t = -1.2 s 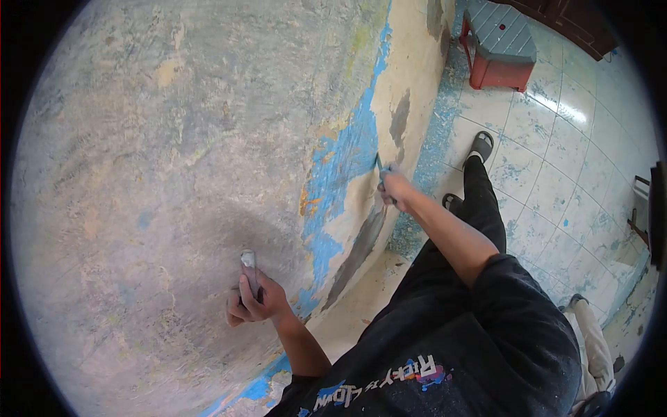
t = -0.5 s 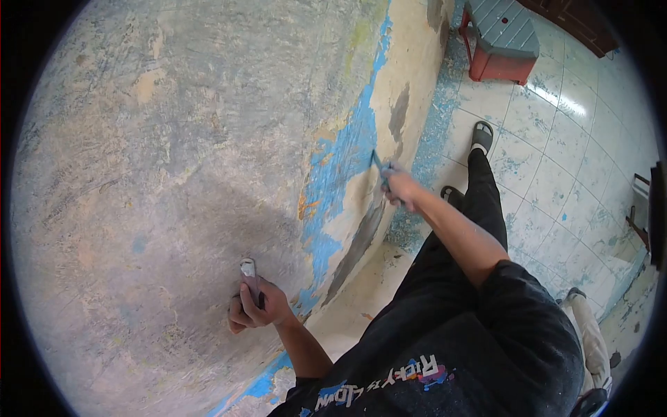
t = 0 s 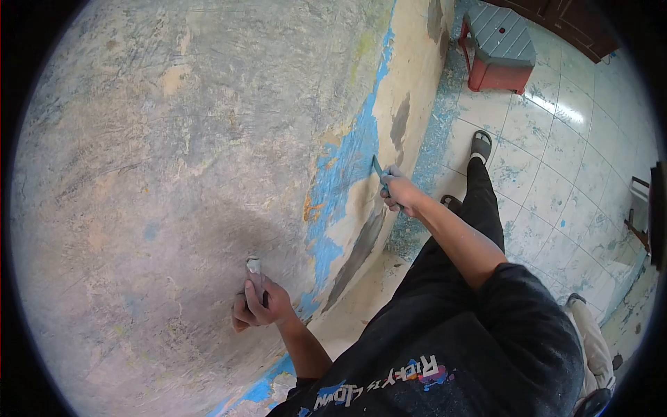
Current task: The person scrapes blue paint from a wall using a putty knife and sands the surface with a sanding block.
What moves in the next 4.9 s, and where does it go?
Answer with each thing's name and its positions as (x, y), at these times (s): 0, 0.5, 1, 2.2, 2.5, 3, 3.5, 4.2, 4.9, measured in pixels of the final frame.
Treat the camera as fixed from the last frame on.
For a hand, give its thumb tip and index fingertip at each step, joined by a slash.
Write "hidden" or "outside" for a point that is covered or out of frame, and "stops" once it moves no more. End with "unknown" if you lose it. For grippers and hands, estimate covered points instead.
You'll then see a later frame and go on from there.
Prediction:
blue putty knife: (381, 176) (385, 170) (388, 165) (385, 165) (386, 161) (391, 154) stops
right hand: (384, 177)/(382, 178) (387, 172)/(385, 172) (387, 166)/(385, 168) (385, 166)/(385, 168) (387, 163)/(386, 165) (391, 152)/(391, 156) stops

